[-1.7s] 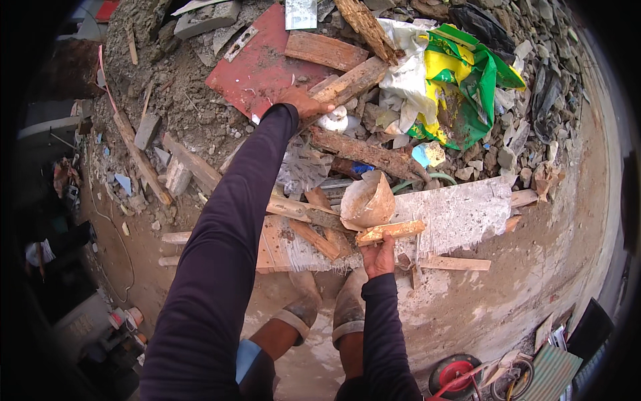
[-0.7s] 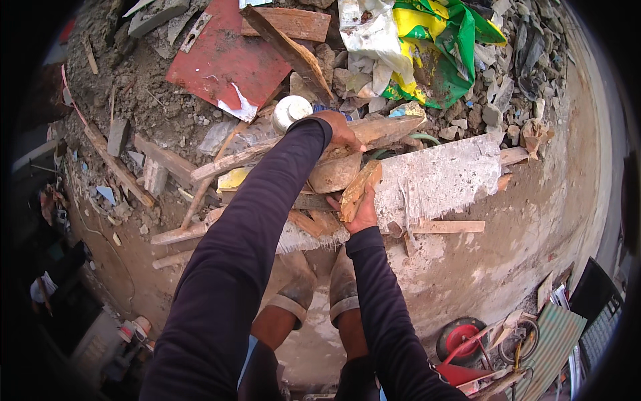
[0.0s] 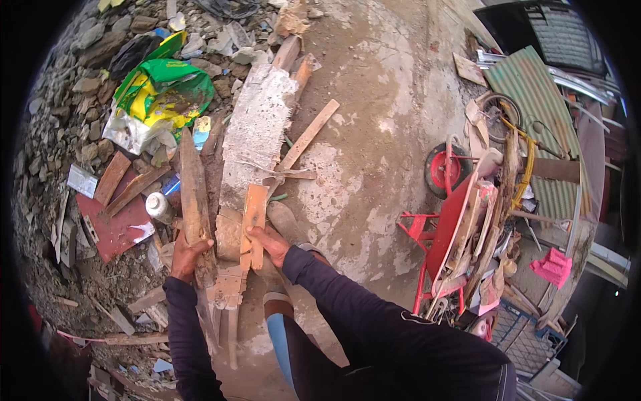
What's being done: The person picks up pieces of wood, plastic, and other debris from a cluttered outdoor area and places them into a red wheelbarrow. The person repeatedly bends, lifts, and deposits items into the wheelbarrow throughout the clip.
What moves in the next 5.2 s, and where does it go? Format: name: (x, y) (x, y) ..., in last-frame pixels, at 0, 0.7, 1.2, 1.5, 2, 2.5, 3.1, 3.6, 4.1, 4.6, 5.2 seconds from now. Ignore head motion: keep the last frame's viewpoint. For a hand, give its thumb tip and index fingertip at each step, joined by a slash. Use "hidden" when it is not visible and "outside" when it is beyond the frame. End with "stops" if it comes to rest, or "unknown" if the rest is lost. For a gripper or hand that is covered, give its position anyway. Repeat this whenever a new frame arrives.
short orange wood block: (254, 223) (479, 252) (493, 244) (503, 234) stops
pointed weathered wood plank: (194, 195) (487, 227) (503, 221) (502, 217) (503, 214) (498, 214) (482, 202) (469, 197) (508, 223) hidden hidden
tan rounded chunk: (229, 233) (469, 248) (493, 228) (492, 227) (490, 227) (484, 218) (499, 184) stops
dark rough bark log: hidden (479, 205) (497, 206) (494, 188) (478, 201) (478, 201) (478, 201) (478, 201) (478, 201) hidden hidden
thin pale wood stick: hidden hidden hidden hidden hidden hidden hidden hidden (380, 218) (380, 218) (379, 198)
left hand: (211, 242)/(203, 222) (465, 252)/(458, 233) (496, 234)/(490, 223) (492, 233)/(484, 216) (495, 231)/(484, 212) (489, 228)/(477, 212) (470, 222)/(464, 196) (454, 225)/(452, 212) (444, 256)/(443, 254) (321, 293)/(317, 289) (241, 270)/(216, 269)
right hand: (250, 228)/(244, 223) (488, 258)/(478, 243) (498, 246)/(498, 245) (500, 240)/(506, 238) (497, 236)/(499, 230) (490, 227)/(488, 221) (499, 191)/(507, 178) (484, 241)/(491, 232) (502, 264)/(502, 259) (366, 250)/(380, 247) (374, 223)/(382, 217)

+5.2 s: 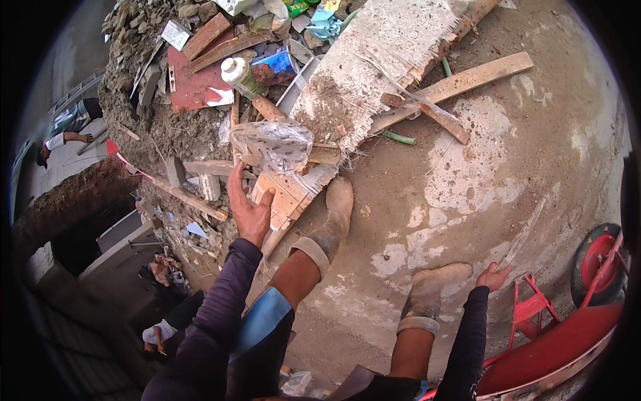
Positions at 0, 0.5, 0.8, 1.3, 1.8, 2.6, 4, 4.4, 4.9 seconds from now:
thin pale wood stick: (523, 235) (263, 102) (266, 115) (283, 130) (313, 168) hidden hidden hidden hidden
crumpled clear plastic bag: (272, 145) (272, 145) (249, 134) (262, 150) (270, 183) hidden hidden hidden hidden
left hand: (275, 189)/(244, 168) (277, 133)/(264, 164) (285, 144)/(248, 146) (293, 163)/(296, 159) (318, 209)/(325, 197) unknown
right hand: (493, 261)/(507, 262) (303, 134)/(309, 113) (295, 147)/(310, 136) (302, 163)/(313, 138) (313, 214)/(328, 193) unknown

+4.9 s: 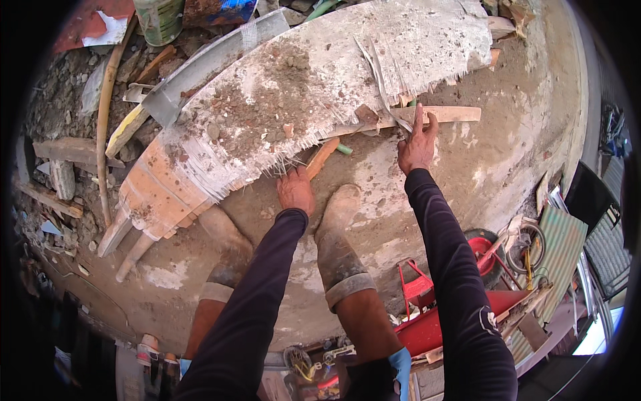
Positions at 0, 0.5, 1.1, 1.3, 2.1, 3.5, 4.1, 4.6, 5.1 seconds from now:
short orange wood stick: (320, 159) (284, 225) (208, 315) (172, 318) (369, 373) hidden hidden hidden hidden
long flat wooden slat: (416, 116) (420, 165) (456, 355) (429, 383) (473, 381) hidden hidden hidden hidden
long white plywood sheet: (306, 90) (306, 90) (354, 234) (336, 270) (362, 115) stops
white bottle with green label: (160, 16) (160, 16) (160, 16) (160, 16) (160, 16) (160, 16) (160, 16) outside (146, 14)
blue open tin can: (220, 10) (220, 10) (220, 10) (220, 10) (220, 10) (220, 10) (220, 10) outside (285, 34)
left hand: (307, 188)/(299, 174) (295, 251)/(286, 243) (218, 330)/(208, 314) (178, 329)/(167, 313) (331, 380)/(335, 371) (166, 335)/(153, 315) (203, 240)/(179, 196) (163, 7)/outside (152, 19)/outside
right hand: (405, 141)/(419, 111) (426, 177)/(433, 158) (437, 350)/(448, 333) (419, 378)/(430, 366) outside/(431, 397) (439, 384)/(433, 381) (351, 204)/(358, 183) (241, 16)/outside (300, 91)/(320, 55)

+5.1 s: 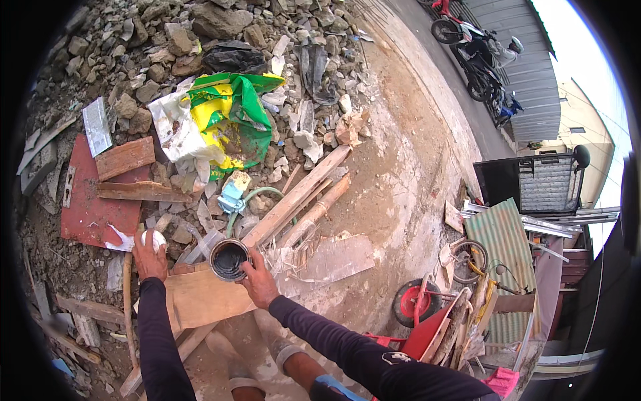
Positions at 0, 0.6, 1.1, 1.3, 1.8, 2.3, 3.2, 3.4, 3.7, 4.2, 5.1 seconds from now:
white bottle with green label: (152, 242) (229, 348) (400, 397) outside stops
blue open tin can: (229, 260) (386, 393) outside outside outside (446, 386) hidden hidden hidden hidden hidden
red square board: (102, 200) (102, 200) (102, 200) (102, 200) (102, 200) (102, 200) (102, 200) (102, 200) (102, 200) (102, 200) (104, 184)
brown splintered wood strip: (142, 191) (142, 191) (142, 191) (142, 191) (142, 191) (142, 191) (142, 191) (142, 191) (142, 191) (142, 191) (155, 217)
left hand: (160, 247)/(151, 229) (204, 362)/(187, 336) outside/(393, 387) outside/(402, 394) (334, 383)/(328, 372) (356, 397)/(351, 383) (273, 399)/(263, 387) outside outside unknown
right hand: (244, 281)/(246, 267) outside outside outside outside (434, 397)/(443, 393) (407, 377)/(399, 385) (413, 354)/(407, 362) (424, 296)/(425, 298) (336, 274)/(333, 283) (163, 212)/(164, 228)

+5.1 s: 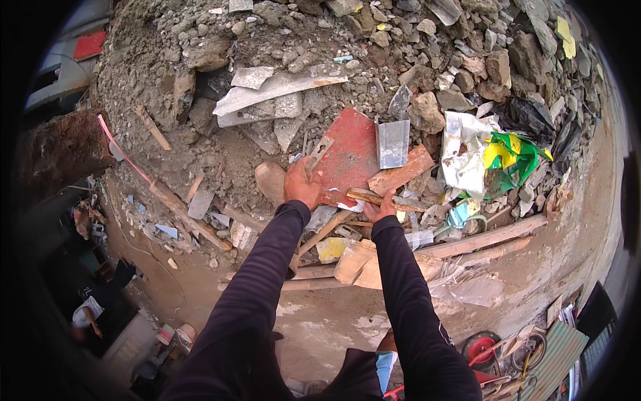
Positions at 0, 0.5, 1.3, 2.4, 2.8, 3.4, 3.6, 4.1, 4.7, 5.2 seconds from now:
red square board: (348, 155) (342, 163) (346, 175) (470, 329) (479, 386) outside outside outside outside outside
brown splintered wood strip: (386, 200) (383, 225) (398, 187) (486, 344) (467, 396) outside outside outside hidden hidden
flat reddish-brown wood piece: (402, 170) (402, 170) (401, 170) (525, 333) (486, 400) outside outside outside stops
silver metal channel piece: (393, 143) (393, 143) (379, 155) (515, 344) (497, 397) outside outside outside stops
left hand: (310, 173)/(303, 156) (309, 184)/(300, 164) (321, 159)/(318, 166) (449, 297)/(444, 287) (494, 371)/(481, 372) outside (468, 359)/(480, 348) (454, 296)/(461, 279) (477, 355)/(486, 345) (473, 354)/(478, 344)
right hand: (387, 188)/(375, 193) (380, 227)/(386, 229) (384, 190)/(401, 192) (482, 335)/(497, 310) (471, 395)/(467, 385) outside outside outside outside/(431, 400) outside

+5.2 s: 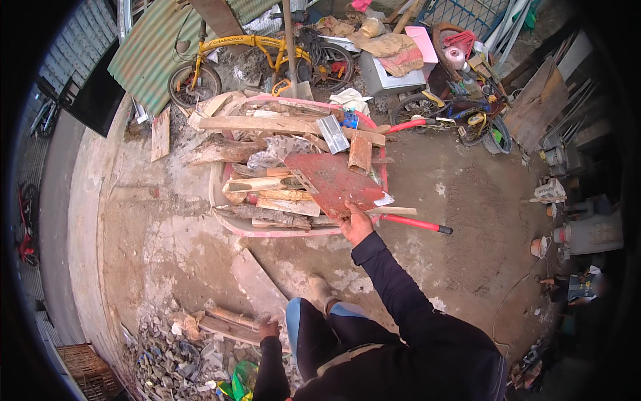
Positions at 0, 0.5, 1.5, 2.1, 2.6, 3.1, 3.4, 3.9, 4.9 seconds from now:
red square board: (339, 183) (330, 192) (265, 286) (274, 244) (279, 243) (279, 246) (285, 227) hidden hidden
left hand: (277, 317)/(270, 312) (296, 202)/(311, 202) (269, 308)/(266, 302) (284, 260)/(281, 258) (293, 243)/(286, 242) (294, 239)/(294, 238) (307, 293)/(297, 287) (343, 365)/(341, 365) (335, 359)/(336, 355)
right hand: (347, 201)/(347, 198) (337, 222)/(337, 216) (406, 263)/(405, 264) (405, 269)/(404, 269) (404, 276)/(402, 275) (403, 298)/(401, 298) (394, 285)/(392, 285) (380, 265)/(380, 265) (271, 338)/(271, 335)

